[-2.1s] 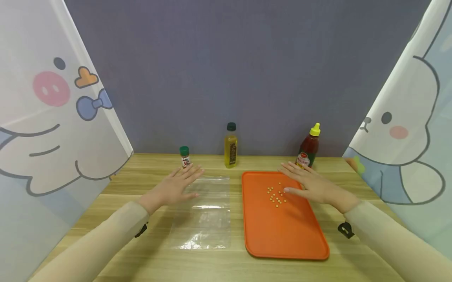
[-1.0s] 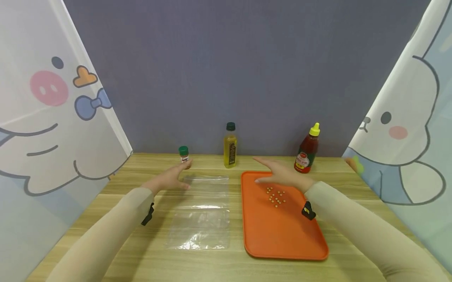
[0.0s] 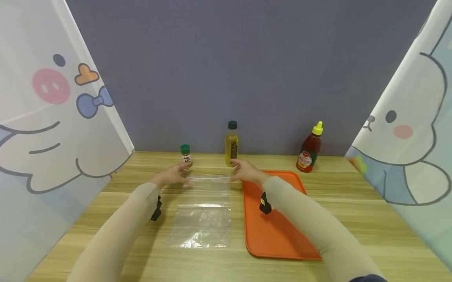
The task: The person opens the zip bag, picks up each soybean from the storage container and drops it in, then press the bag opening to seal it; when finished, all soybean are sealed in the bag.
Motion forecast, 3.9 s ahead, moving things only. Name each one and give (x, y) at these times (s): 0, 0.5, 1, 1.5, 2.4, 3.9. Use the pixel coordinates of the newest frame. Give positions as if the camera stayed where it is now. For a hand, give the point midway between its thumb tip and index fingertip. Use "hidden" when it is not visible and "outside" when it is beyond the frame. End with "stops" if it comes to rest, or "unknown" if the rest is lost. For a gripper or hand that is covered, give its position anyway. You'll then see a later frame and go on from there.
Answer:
clear plastic zip bag: (204, 211) (204, 210) (204, 212) (205, 210) (204, 205) (214, 197)
left hand: (188, 174) (190, 180) (191, 183) (191, 178) (186, 174) (201, 170)
right hand: (228, 171) (225, 177) (226, 182) (225, 178) (226, 172) (236, 168)

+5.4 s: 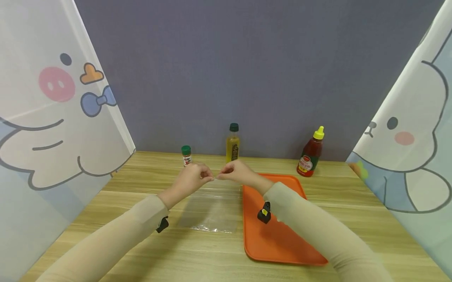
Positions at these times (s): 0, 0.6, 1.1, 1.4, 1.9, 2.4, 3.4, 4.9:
left hand: (211, 182) (211, 182) (215, 184) (213, 183) (213, 182) (214, 184) (216, 185) (221, 196)
right hand: (216, 179) (218, 181) (218, 180) (218, 179) (216, 181) (217, 182) (219, 181) (224, 172)

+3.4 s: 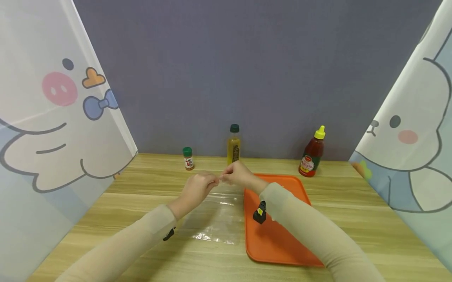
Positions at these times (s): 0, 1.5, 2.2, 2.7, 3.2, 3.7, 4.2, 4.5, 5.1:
clear plastic zip bag: (215, 211) (218, 206) (219, 207) (218, 207) (218, 206) (217, 206) (213, 204) (213, 204) (216, 201)
left hand: (217, 186) (221, 197) (225, 204) (223, 202) (223, 200) (222, 201) (216, 193) (214, 189) (212, 188)
right hand: (219, 182) (224, 173) (226, 168) (227, 167) (228, 165) (227, 168) (226, 180) (232, 183) (232, 179)

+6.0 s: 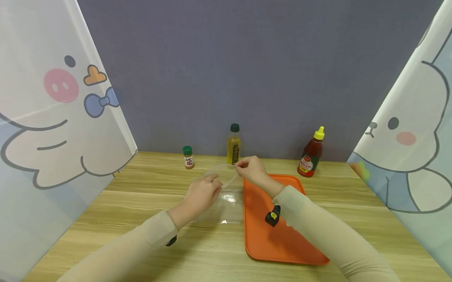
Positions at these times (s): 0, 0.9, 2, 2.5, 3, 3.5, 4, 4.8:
left hand: (220, 190) (207, 182) (205, 182) (206, 184) stops
right hand: (234, 170) (236, 181) (235, 182) (254, 175) (279, 179) (284, 189) (284, 189) (283, 185)

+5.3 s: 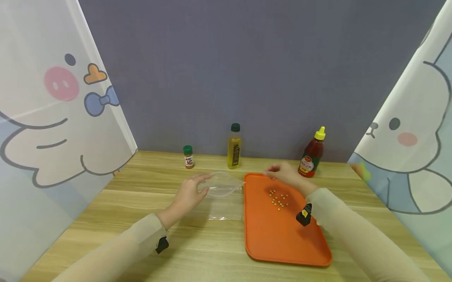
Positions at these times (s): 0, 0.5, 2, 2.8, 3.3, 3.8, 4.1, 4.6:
small yellow soybean: (265, 174) (242, 169) (225, 173) hidden hidden hidden hidden hidden
right hand: (266, 176) (241, 172) (224, 175) (263, 179) (276, 190) (276, 194) (276, 194) (275, 185)

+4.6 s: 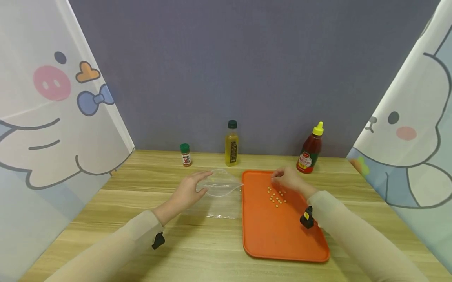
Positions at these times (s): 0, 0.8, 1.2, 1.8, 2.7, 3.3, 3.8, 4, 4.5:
small yellow soybean: (272, 181) (245, 174) (234, 173) (223, 173) hidden hidden hidden hidden hidden
right hand: (273, 182) (244, 175) (233, 175) (221, 177) (233, 172) (261, 175) (278, 185) (284, 189) (288, 196)

